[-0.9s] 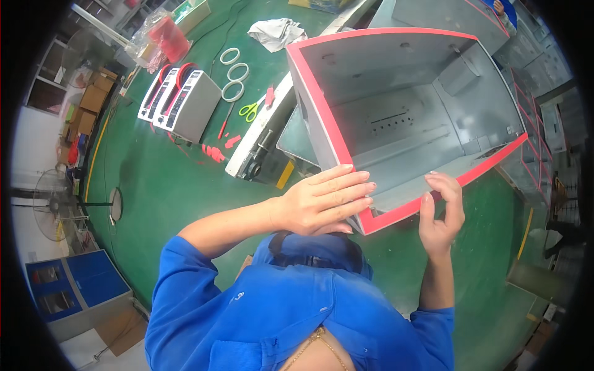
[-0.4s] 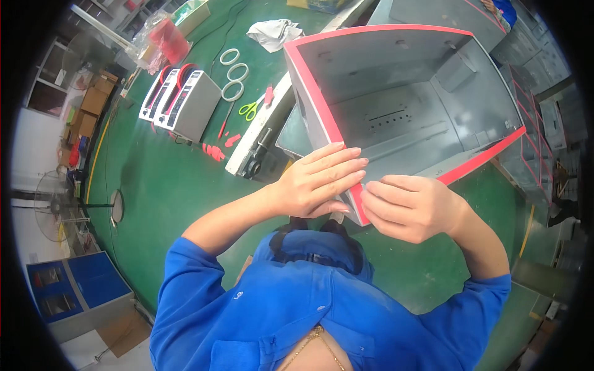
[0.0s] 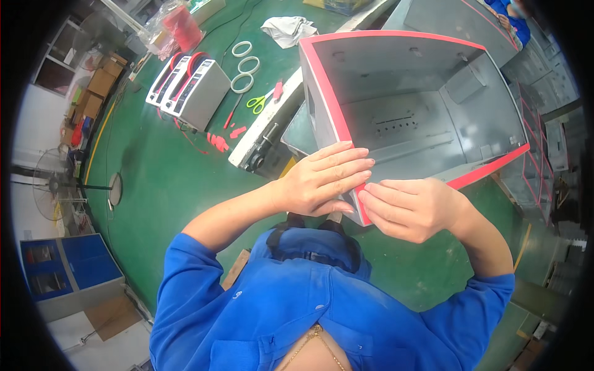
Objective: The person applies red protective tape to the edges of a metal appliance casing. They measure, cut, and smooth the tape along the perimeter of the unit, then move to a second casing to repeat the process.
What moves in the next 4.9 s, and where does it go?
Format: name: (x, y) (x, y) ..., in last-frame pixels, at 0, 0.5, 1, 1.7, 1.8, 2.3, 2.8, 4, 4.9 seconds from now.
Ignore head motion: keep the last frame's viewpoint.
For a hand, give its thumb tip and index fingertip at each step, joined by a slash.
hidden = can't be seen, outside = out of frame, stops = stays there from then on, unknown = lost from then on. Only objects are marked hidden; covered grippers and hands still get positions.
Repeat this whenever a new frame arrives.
gray metal casing with red taped edges: (407, 121) (409, 117) (410, 118) (408, 119) (409, 119) (412, 122) (413, 125) (414, 132) (408, 130)
left hand: (354, 215)/(369, 172) (356, 214)/(370, 172) (356, 212)/(369, 172) (358, 241)/(373, 213) (361, 239)/(376, 212) (326, 87)/(336, 69) (317, 42)/(321, 34) (318, 49)/(331, 46) (305, 55)/(298, 40)
right hand: (385, 213)/(379, 205) (384, 207)/(379, 200) (385, 210)/(380, 203) (404, 235)/(395, 233) (414, 219)/(406, 213) (405, 204)/(404, 183) (402, 201)/(400, 179) (313, 121)/(336, 75) (362, 241)/(391, 208)

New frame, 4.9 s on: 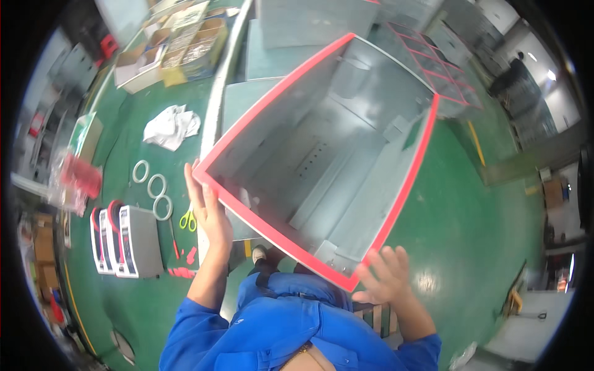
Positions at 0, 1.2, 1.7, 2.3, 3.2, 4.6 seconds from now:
gray metal casing with red taped edges: (325, 162) (304, 140) (299, 138) (315, 138) stops
strip of red tape: hidden (143, 272) (187, 319) (395, 293) (414, 111) (385, 70)
left hand: (205, 184)/(188, 165) (147, 268)/(145, 268) (192, 312)/(191, 312) (401, 289)/(401, 283) (401, 181)/(401, 176) (433, 121)/(434, 124)
right hand: (355, 299)/(359, 262) (284, 208)/(281, 185) (270, 228)/(260, 203) (417, 283)/(417, 280) (418, 64)/(417, 61) (347, 36)/(344, 38)

